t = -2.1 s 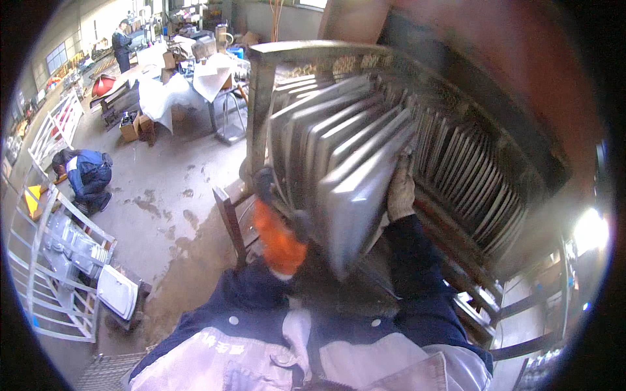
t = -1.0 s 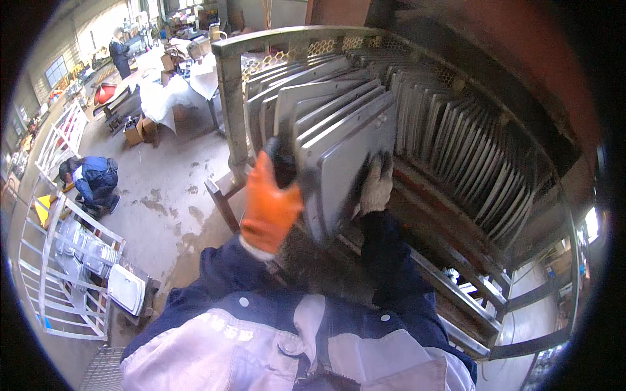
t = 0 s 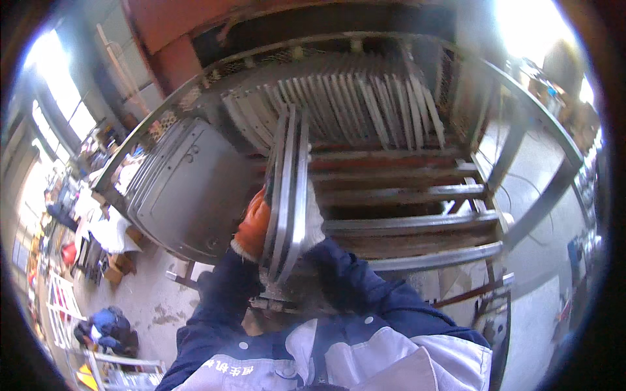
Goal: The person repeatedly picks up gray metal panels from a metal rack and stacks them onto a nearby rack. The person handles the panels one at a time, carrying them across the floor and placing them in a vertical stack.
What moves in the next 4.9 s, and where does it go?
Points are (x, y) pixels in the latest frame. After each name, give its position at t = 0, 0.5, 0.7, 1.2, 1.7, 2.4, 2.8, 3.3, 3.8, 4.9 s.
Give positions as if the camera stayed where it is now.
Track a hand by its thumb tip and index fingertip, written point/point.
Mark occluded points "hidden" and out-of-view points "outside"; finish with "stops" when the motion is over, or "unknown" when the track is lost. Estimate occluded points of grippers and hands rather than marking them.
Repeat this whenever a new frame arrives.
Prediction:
bunch of gray metal panels: (289, 191) (446, 184) (485, 117) (420, 98) (425, 106) hidden hidden hidden hidden hidden
bunch of gray metal panels: (191, 191) (191, 191) (191, 191) (191, 191) (191, 191) (191, 191) (191, 191) (212, 185) (224, 172) (221, 176)
left hand: (279, 211)/(281, 193) (421, 206)/(427, 184) (458, 131)/(460, 111) (327, 153)/(322, 133) (173, 286)/(170, 272) (191, 295)/(187, 285) (156, 249)/(144, 249) (179, 223)/(155, 226) (195, 212)/(186, 203) (175, 212)/(170, 203)
right hand: (303, 184)/(292, 174) (492, 201)/(445, 169) (520, 113)/(476, 95) (428, 108)/(431, 92) (436, 84)/(450, 74) (451, 99)/(451, 98) (327, 142)/(316, 118) (208, 208)/(204, 188) (215, 193)/(222, 177) (219, 196)/(230, 180)

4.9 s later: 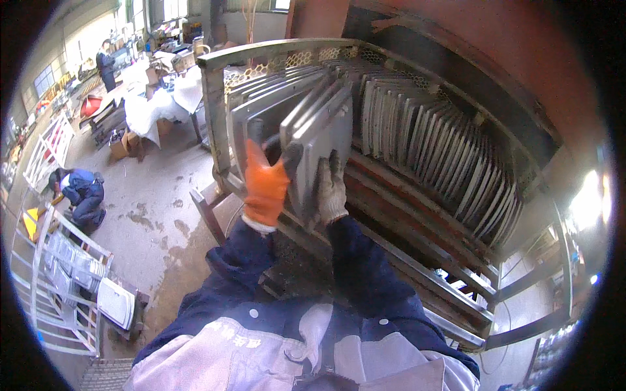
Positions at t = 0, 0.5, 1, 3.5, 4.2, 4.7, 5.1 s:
bunch of gray metal panels: (318, 142) (338, 152) (384, 194) (551, 149) hidden hidden hidden
left hand: (286, 149)/(279, 135) (331, 147)/(336, 138) (290, 158)/(288, 141) (555, 115)/(549, 112) (532, 180)/(531, 172) (334, 294)/(326, 286) (217, 341)/(211, 338)
right hand: (325, 162)/(334, 153) (353, 152)/(342, 151) (405, 214)/(411, 187) (510, 301)/(516, 290) (511, 285)/(513, 272) (458, 266)/(448, 252) (297, 298)/(285, 284)

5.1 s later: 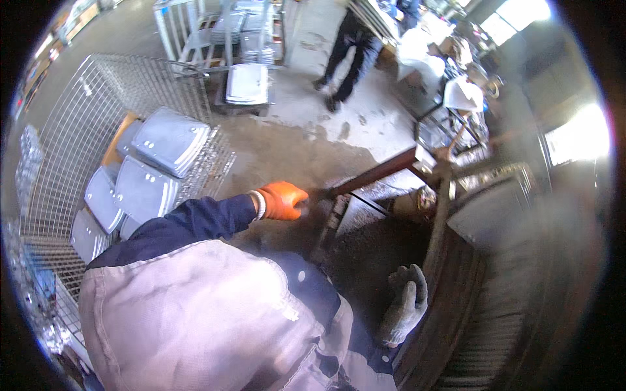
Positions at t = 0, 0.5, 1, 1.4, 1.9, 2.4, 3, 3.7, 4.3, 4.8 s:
left hand: (302, 213)/(300, 205) (190, 216)/(189, 210) (207, 71)/(202, 62) (214, 76)/(207, 76) (214, 75)/(207, 75) (216, 79)/(209, 82) (209, 81)/(202, 84) (195, 90)/(187, 92) (196, 90)/(187, 91) (204, 82)/(197, 83)
right hand: (410, 286)/(413, 270) (296, 215)/(298, 197) (258, 196)/(267, 187) (243, 200)/(257, 201) (232, 200)/(244, 197) (238, 148)/(245, 146) (282, 67)/(284, 69) (309, 57)/(310, 60) (292, 86)/(295, 91) (278, 134)/(285, 138)

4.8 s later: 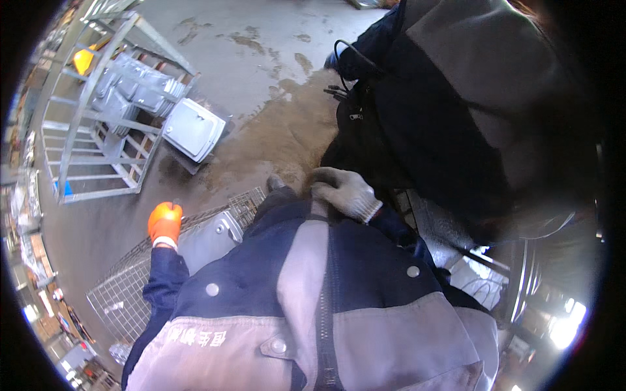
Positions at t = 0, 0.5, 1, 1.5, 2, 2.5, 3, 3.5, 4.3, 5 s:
stack of gray metal panels: (193, 129) (193, 129) (193, 129) (193, 129) (193, 129) (204, 129) (201, 118) (212, 110) (362, 153) (541, 214)
left hand: (176, 206)/(172, 211) (180, 200)/(177, 205) (183, 201)/(178, 206) (152, 193)/(151, 194) (211, 145)/(216, 148) (228, 150)/(228, 148) (239, 141)/(241, 143) (256, 127)/(259, 124) (435, 99)/(423, 123) (561, 126)/(553, 124)
right hand: (313, 185)/(314, 172) (313, 174)/(312, 162) (230, 113)/(230, 112) (186, 106)/(189, 109) (183, 103)/(183, 99) (176, 118)/(184, 113) (169, 103)/(176, 102) (164, 104)/(176, 108) (273, 233)/(291, 227) (503, 316)/(497, 320)

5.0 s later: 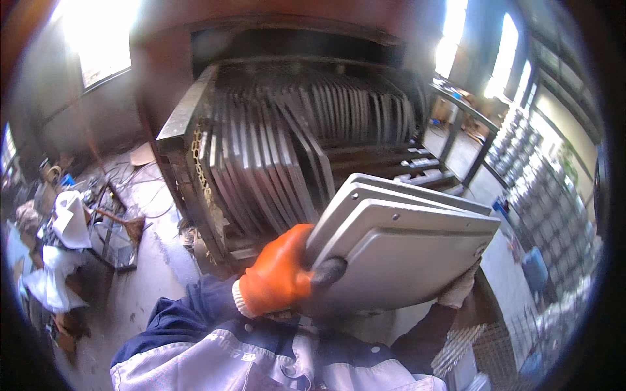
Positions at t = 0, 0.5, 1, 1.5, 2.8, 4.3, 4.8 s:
stack of gray metal panels: (401, 249) (341, 144) (305, 154) hidden hidden hidden hidden
left hand: (339, 266)/(322, 237) (338, 190)/(307, 174) (281, 224)/(261, 213) (200, 376)/(190, 374) outside outside unknown
right hand: (472, 259)/(470, 251) (381, 103)/(372, 104) (321, 143)/(319, 135) (309, 224)/(284, 216) unknown

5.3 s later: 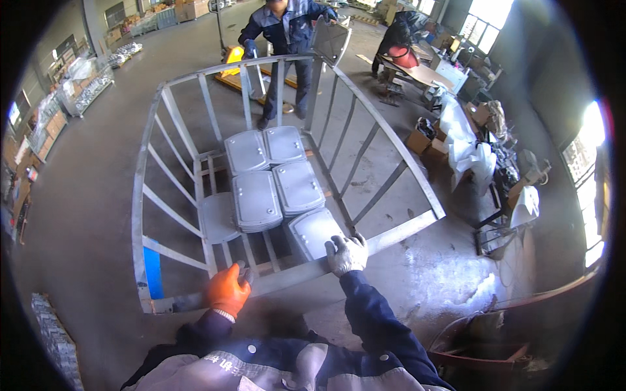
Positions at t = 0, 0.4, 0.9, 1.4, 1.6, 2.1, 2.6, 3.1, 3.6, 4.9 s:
dark square wheeled dolly: (331, 325) (331, 325) (331, 325) (331, 325) (331, 325) (331, 325) (339, 328) (361, 326) (369, 319) (369, 319)
single gray metal panel: (318, 233) (318, 233) (318, 233) (318, 233) (318, 233) (318, 233) (318, 233) (318, 233) (319, 238) (303, 234)
left hand: (250, 277)/(241, 267) (244, 277)/(240, 265) (254, 282)/(252, 269) (254, 277)/(251, 265) (256, 278)/(256, 262) (320, 333)/(317, 329) (292, 312)/(291, 309) (330, 314)/(327, 310) (280, 321)/(272, 306) (277, 318)/(276, 309)
right hand: (329, 244)/(334, 240) (333, 243)/(341, 233) (354, 367)/(355, 364) (340, 353)/(338, 351) (345, 357)/(341, 355) (344, 371)/(338, 369) (313, 349)/(301, 345) (333, 342)/(324, 339) (322, 264)/(325, 268) (300, 253)/(295, 252)

